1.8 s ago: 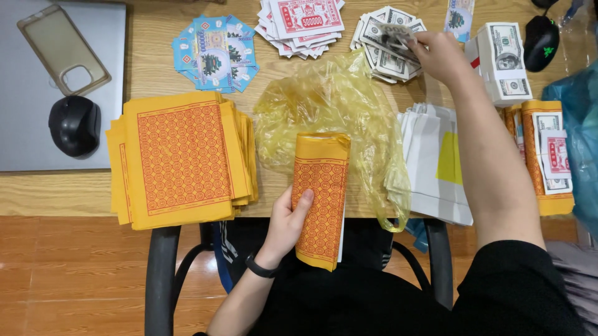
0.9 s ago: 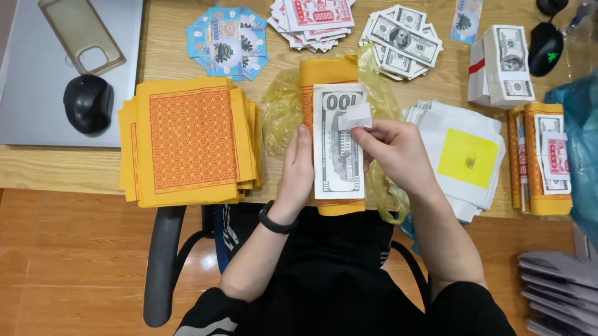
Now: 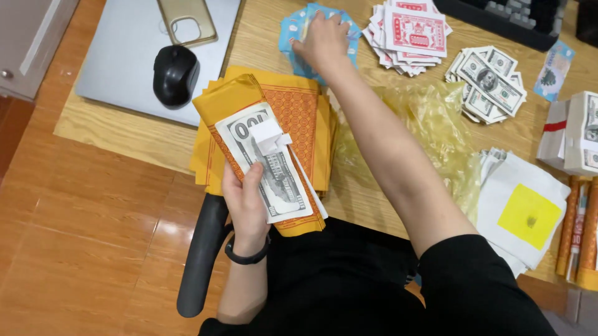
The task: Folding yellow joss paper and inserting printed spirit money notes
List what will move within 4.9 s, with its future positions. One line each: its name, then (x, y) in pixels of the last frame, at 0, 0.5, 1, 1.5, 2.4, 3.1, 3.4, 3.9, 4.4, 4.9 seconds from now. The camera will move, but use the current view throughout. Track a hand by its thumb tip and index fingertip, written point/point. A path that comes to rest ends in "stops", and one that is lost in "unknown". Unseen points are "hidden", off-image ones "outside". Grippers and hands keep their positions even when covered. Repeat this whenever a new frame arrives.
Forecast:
folded yellow joss paper bundle: (261, 156) (250, 155) (343, 155) (375, 166) (369, 184) (384, 156) (404, 141) (412, 147) (441, 158) (438, 160)
imitation 100-dollar notes: (264, 163) (255, 161) (341, 163) (375, 180) (369, 198) (382, 164) (406, 145) (418, 138) (448, 149) (446, 166)
blue spirit money notes: (316, 39) (345, 19) (403, 153) (432, 164) (390, 165) (404, 123) hidden hidden hidden hidden
red and white spirit money note: (415, 33) (415, 33) (415, 33) (415, 33) (415, 28) (483, 50) (500, 164) (477, 158) (471, 159) (470, 178)
left hand: (257, 165)/(244, 140) (247, 163)/(229, 139) (332, 164)/(332, 145) (375, 180)/(371, 143) (366, 190)/(366, 164) (380, 161)/(376, 135) (405, 145)/(381, 116) (431, 167)/(380, 130) (484, 187)/(406, 134) (444, 184)/(430, 142)
right hand: (290, 41)/(319, 23) (351, 18)/(352, 15) (409, 149)/(408, 136) (430, 189)/(426, 190) (423, 60)/(413, 26) (497, 59)/(488, 53) (508, 184)/(527, 167) (499, 173)/(531, 170) (491, 169)/(516, 175) (507, 177)/(504, 169)

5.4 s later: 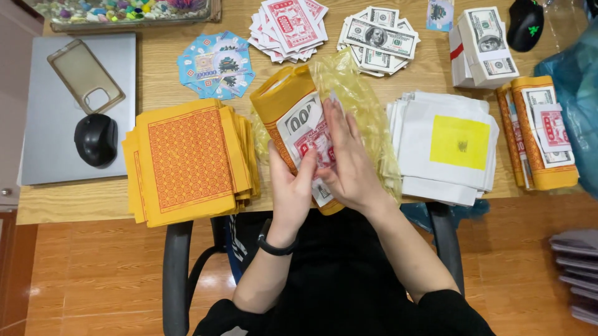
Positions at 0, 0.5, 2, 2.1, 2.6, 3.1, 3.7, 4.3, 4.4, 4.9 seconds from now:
folded yellow joss paper bundle: (301, 138) (333, 141) (256, 184) (257, 185) (259, 185) (274, 187) (296, 197) (285, 198) (285, 198) (299, 200)
imitation 100-dollar notes: (307, 135) (334, 155) (256, 193) (257, 194) (260, 195) (276, 196) (296, 204) (281, 201) (281, 202) (295, 203)
red and white spirit money note: (316, 147) (338, 159) (271, 198) (270, 199) (271, 199) (282, 200) (304, 208) (287, 202) (289, 202) (303, 206)
yellow plastic bag: (338, 107) (338, 107) (322, 111) (322, 113) (329, 117) (336, 121) stops
left hand: (320, 154)/(284, 126) (321, 153)/(304, 126) (243, 185)/(246, 165) (242, 185)/(246, 163) (245, 184)/(245, 159) (258, 182)/(257, 155) (279, 187)/(287, 165) (271, 182)/(288, 170) (271, 182)/(287, 166) (282, 184)/(295, 176)
right hand: (318, 175)/(327, 107) (351, 144)/(344, 138) (297, 97)/(292, 97) (289, 95)/(290, 83) (317, 113)/(313, 112) (332, 139)/(339, 148) (308, 183)/(308, 176) (313, 201)/(317, 201) (319, 197)/(325, 208) (319, 188)/(322, 194)

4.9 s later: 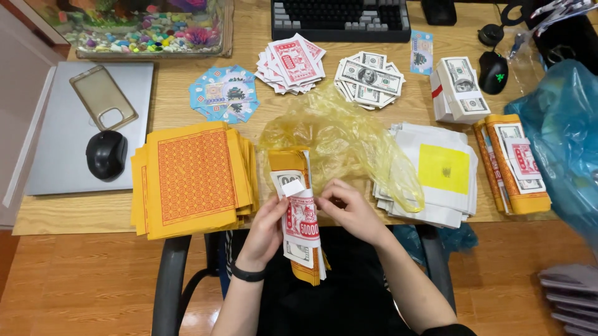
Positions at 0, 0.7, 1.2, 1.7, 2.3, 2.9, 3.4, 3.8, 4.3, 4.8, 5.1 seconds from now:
folded yellow joss paper bundle: (298, 215) (305, 213) (301, 223) (298, 240) (325, 211) (317, 205) (310, 201) (317, 222) (318, 234) (304, 233) (348, 246)
imitation 100-dollar notes: (294, 217) (302, 217) (297, 225) (291, 242) (324, 217) (312, 196) (301, 201) hidden hidden hidden hidden
blue spirit money notes: hidden hidden hidden hidden hidden hidden hidden (312, 201) (314, 209) (319, 217) hidden
red and white spirit money note: (303, 218) (309, 217) (304, 226) (297, 256) (327, 221) (331, 211) hidden hidden hidden (324, 221) (325, 226)
thin rubber band: hidden hidden (320, 206) (325, 241) hidden hidden hidden hidden hidden hidden (274, 238)
left hand: (283, 198)/(295, 192) (291, 198)/(300, 191) (292, 202)/(298, 199) (290, 226)/(302, 213) (314, 205)/(318, 199) (330, 209)/(325, 206) (322, 217)/(322, 232) (275, 224)/(298, 200) (298, 260)/(318, 217) (331, 287)/(346, 231) (271, 260)/(292, 226)
right hand: (318, 200)/(321, 207) (315, 199)/(317, 188) (322, 194)/(322, 197) (344, 226)/(337, 208) (333, 217)/(350, 175) (323, 212)/(334, 178) (319, 220)/(332, 189) (334, 233)/(358, 212) (332, 244)/(355, 230) (332, 244)/(324, 234) (362, 257)/(355, 237)

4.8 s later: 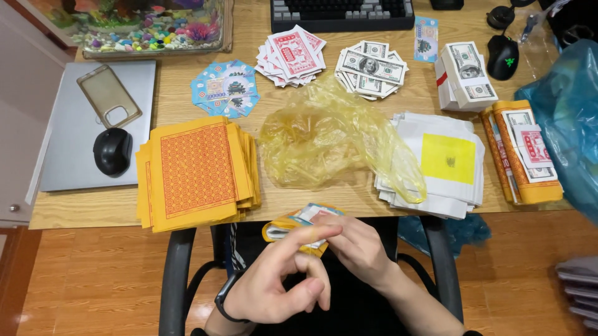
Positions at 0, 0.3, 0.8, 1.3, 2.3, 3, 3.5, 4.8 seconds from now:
folded yellow joss paper bundle: (301, 230) (345, 243) (370, 194) (365, 176) (362, 173) (340, 199) (328, 198) (531, 145)
imitation 100-dollar notes: hidden hidden (369, 205) (361, 183) (358, 180) (342, 205) (332, 207) hidden
blue spirit money notes: (315, 214) hidden hidden hidden hidden hidden hidden (533, 152)
red and white spirit money note: (320, 217) (321, 223) (363, 209) (359, 190) (358, 184) (348, 208) (343, 209) (527, 143)
left hand: (322, 284)/(338, 228) (259, 258)/(283, 224) (336, 222)/(333, 194) (326, 200)/(324, 165) (325, 198)/(320, 172) (330, 199)/(330, 183) (319, 198)/(322, 192) (307, 194)/(314, 181)
right hand: (328, 241)/(320, 230) (359, 253)/(353, 233) (382, 197)/(395, 176) (378, 181)/(378, 161) (377, 184)/(366, 174) (366, 194)/(358, 191) (350, 232)/(345, 210) (461, 163)/(464, 149)

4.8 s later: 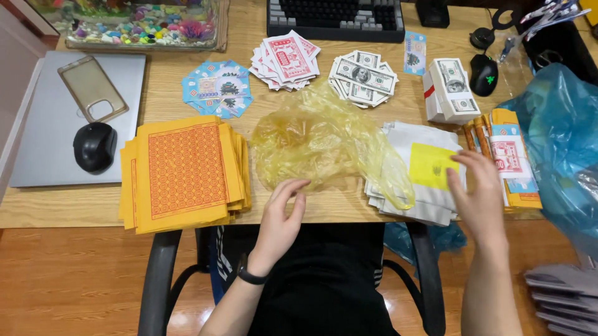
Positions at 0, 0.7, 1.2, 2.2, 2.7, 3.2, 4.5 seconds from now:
yellow plastic bag: (324, 140) (324, 140) (326, 136) (303, 146) (302, 142) stops
left hand: (303, 195)/(310, 183) (315, 194)/(314, 177) (314, 195)/(313, 181) (319, 170)/(320, 160) (320, 177)/(316, 175) (293, 183)/(304, 174) (188, 178)/(168, 165)
right hand: (450, 170)/(452, 157) (339, 152)/(330, 143) (446, 101)/(435, 100) (328, 201)/(327, 206) (275, 159)/(266, 154) (318, 160)/(308, 154) (215, 145)/(221, 147)

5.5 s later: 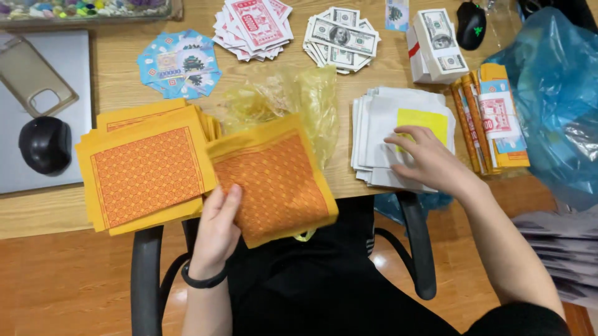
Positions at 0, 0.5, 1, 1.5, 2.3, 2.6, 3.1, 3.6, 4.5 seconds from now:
yellow joss sheets with red pattern: (273, 181) (305, 217) (297, 198) (311, 184) (289, 178) (288, 179) (348, 207) (343, 189) (379, 226)
white joss sheets with yellow square: (414, 131) (414, 132) (416, 127) (421, 109) (333, 171) (332, 175) (355, 224) (347, 208) hidden
left hand: (230, 192)/(236, 178) (269, 199)/(282, 187) (269, 192)/(280, 183) (285, 187)/(291, 179) (288, 162)/(309, 149) (295, 167)/(311, 155) (321, 223)/(332, 210) (293, 214)/(299, 179) (278, 236)/(304, 204)
right hand: (393, 169)/(388, 143) (404, 172)/(397, 145) (422, 162)/(404, 140) (440, 132)/(433, 126) (352, 151)/(354, 131) (350, 153)/(351, 133) (365, 226)/(343, 199) (391, 187)/(367, 182) (411, 194)/(390, 191)

